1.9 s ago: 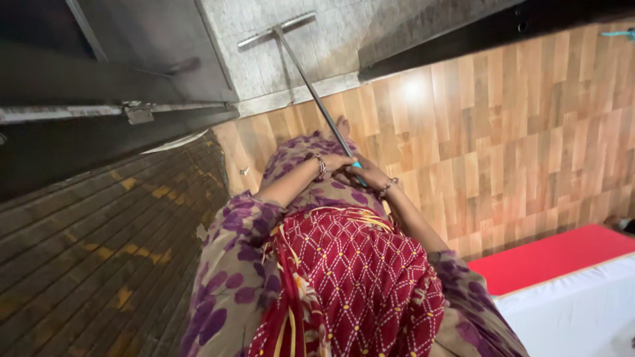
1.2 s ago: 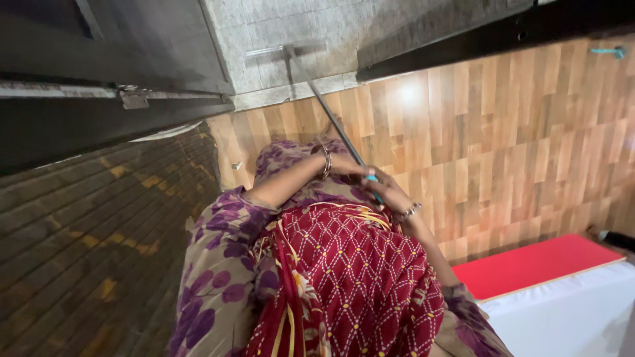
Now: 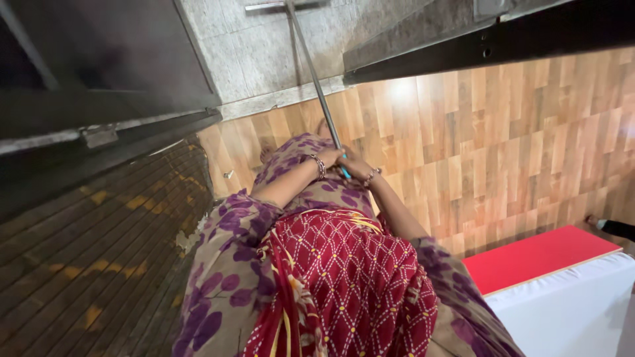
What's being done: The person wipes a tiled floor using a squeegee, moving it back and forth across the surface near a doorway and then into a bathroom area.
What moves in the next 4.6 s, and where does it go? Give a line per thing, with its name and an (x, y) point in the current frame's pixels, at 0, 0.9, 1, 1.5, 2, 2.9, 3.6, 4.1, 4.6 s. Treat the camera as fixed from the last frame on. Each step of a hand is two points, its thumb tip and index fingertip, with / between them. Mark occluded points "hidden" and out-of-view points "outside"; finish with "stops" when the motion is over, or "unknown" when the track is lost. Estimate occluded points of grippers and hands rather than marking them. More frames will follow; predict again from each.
metal floor squeegee with teal grip: (310, 65) (293, 98) (280, 73) (276, 45) (275, 73) (293, 111) (320, 35) (289, 92) (262, 116)
left hand: (344, 147)/(349, 157) (343, 164)/(342, 183) (333, 135)/(338, 147) (300, 73)/(310, 88) (328, 145)/(334, 157) (359, 183)/(357, 194) (344, 80)/(349, 93) (304, 155)/(311, 164) (247, 195)/(241, 202)
right hand: (335, 156)/(334, 153) (334, 178)/(332, 175) (324, 150)/(321, 146) (294, 82)/(295, 84) (322, 160)/(319, 155) (348, 192)/(342, 186) (340, 87)/(343, 71) (306, 177)/(303, 154) (251, 187)/(240, 176)

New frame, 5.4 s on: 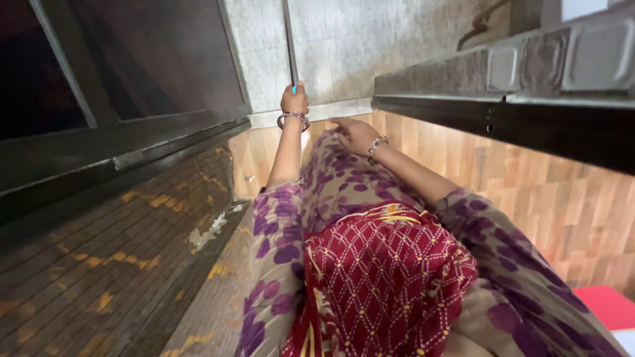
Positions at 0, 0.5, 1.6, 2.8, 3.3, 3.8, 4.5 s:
metal floor squeegee with teal grip: (290, 40) (285, 78) (296, 141) (300, 130) (306, 203) (311, 101) (346, 15)
left hand: (301, 81)/(302, 91) (300, 130)/(302, 131) (308, 210)/(300, 202) (318, 207)/(310, 200) (325, 264)/(317, 260) (319, 167)/(311, 160) (340, 73)/(338, 70)
right hand: (337, 135)/(332, 117) (326, 150)/(316, 135) (305, 206)/(297, 202) (316, 186)/(311, 186) (328, 239)/(317, 240) (323, 149)/(314, 145) (341, 58)/(338, 58)

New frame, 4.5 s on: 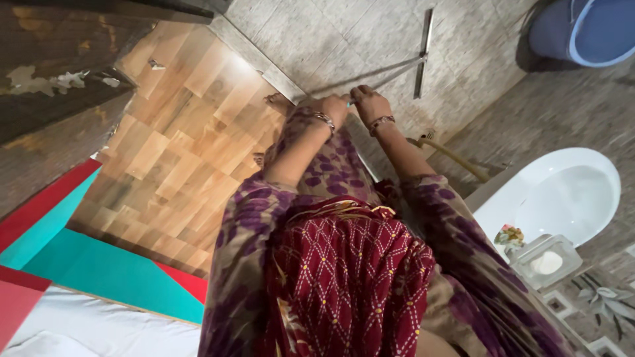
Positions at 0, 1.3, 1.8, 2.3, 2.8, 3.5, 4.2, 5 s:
metal floor squeegee with teal grip: (391, 78) (226, 155) (359, 49) outside (295, 66) (233, 196) (345, 81) (302, 104)
left hand: (346, 107)/(345, 101) (195, 225)/(190, 214) (321, 98)/(315, 91) (347, 40)/(341, 35) (284, 134)/(279, 125) (228, 255)/(221, 244) (322, 124)/(317, 116) (275, 153)/(271, 148)
right hand: (357, 99)/(355, 96) (210, 195)/(200, 189) (327, 84)/(323, 82) (348, 27)/(338, 25) (288, 117)/(280, 117) (233, 232)/(224, 232) (331, 109)/(325, 107) (283, 137)/(279, 134)

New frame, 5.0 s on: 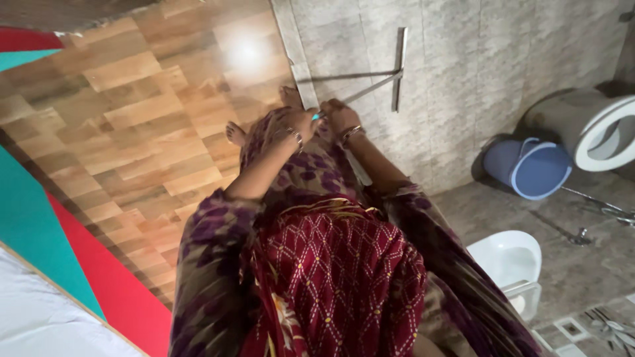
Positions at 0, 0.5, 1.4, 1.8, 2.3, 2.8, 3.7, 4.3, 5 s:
metal floor squeegee with teal grip: (365, 92) (266, 120) (389, 106) (415, 120) (396, 84) (298, 79) (308, 98) (418, 58) (326, 105)
left hand: (320, 120)/(315, 115) (214, 161)/(212, 155) (342, 127)/(339, 119) (385, 129)/(380, 122) (350, 96)/(344, 91) (245, 135)/(243, 122) (261, 151)/(259, 140) (383, 91)/(374, 85) (276, 144)/(272, 143)
right hand: (329, 112)/(326, 108) (230, 145)/(222, 136) (352, 123)/(346, 116) (389, 124)/(388, 120) (359, 94)/(356, 90) (268, 123)/(258, 112) (272, 138)/(266, 130) (386, 85)/(380, 81) (285, 142)/(282, 126)

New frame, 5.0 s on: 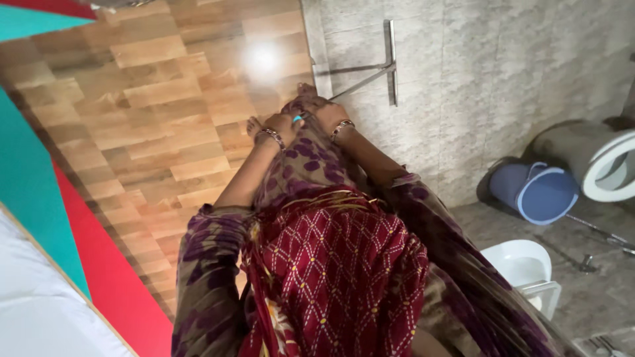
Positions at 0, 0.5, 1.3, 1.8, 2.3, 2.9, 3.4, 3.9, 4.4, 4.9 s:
metal floor squeegee with teal grip: (353, 88) (292, 112) (415, 80) (422, 91) (350, 85) (287, 108) (352, 86) (447, 39) (425, 44) (330, 90)
left hand: (301, 121)/(296, 121) (250, 154)/(246, 149) (379, 103)/(374, 97) (397, 107)/(390, 103) (305, 119)/(304, 113) (244, 150)/(242, 147) (307, 116)/(304, 117) (414, 75)/(405, 73) (385, 84)/(379, 78) (290, 133)/(287, 124)
right hand: (309, 122)/(308, 106) (267, 141)/(255, 133) (385, 99)/(380, 95) (400, 103)/(395, 96) (315, 113)/(309, 104) (257, 140)/(250, 131) (315, 114)/(312, 103) (418, 69)/(411, 64) (395, 79)/(385, 75) (299, 126)/(293, 118)

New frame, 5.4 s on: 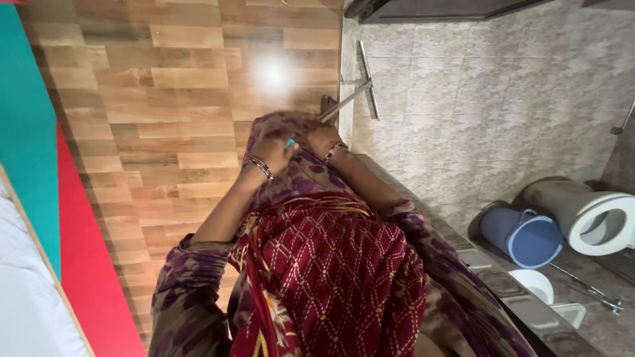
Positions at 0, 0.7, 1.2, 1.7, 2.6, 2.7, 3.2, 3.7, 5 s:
metal floor squeegee with teal grip: (336, 107) (447, 125) (456, 117) (412, 69) (433, 69) (446, 71) (480, 86) (435, 103) (464, 108)
left hand: (295, 144)/(290, 140) (415, 134)/(407, 130) (418, 122)/(414, 116) (353, 72)/(358, 63) (371, 51)/(371, 46) (389, 59)/(388, 53) (429, 83)/(428, 76) (380, 104)/(380, 109) (416, 125)/(413, 112)
right hand: (304, 136)/(295, 125) (420, 130)/(417, 128) (431, 117)/(428, 110) (360, 77)/(360, 65) (382, 70)/(385, 69) (395, 74)/(393, 77) (438, 80)/(420, 76) (375, 112)/(371, 107) (403, 109)/(404, 112)

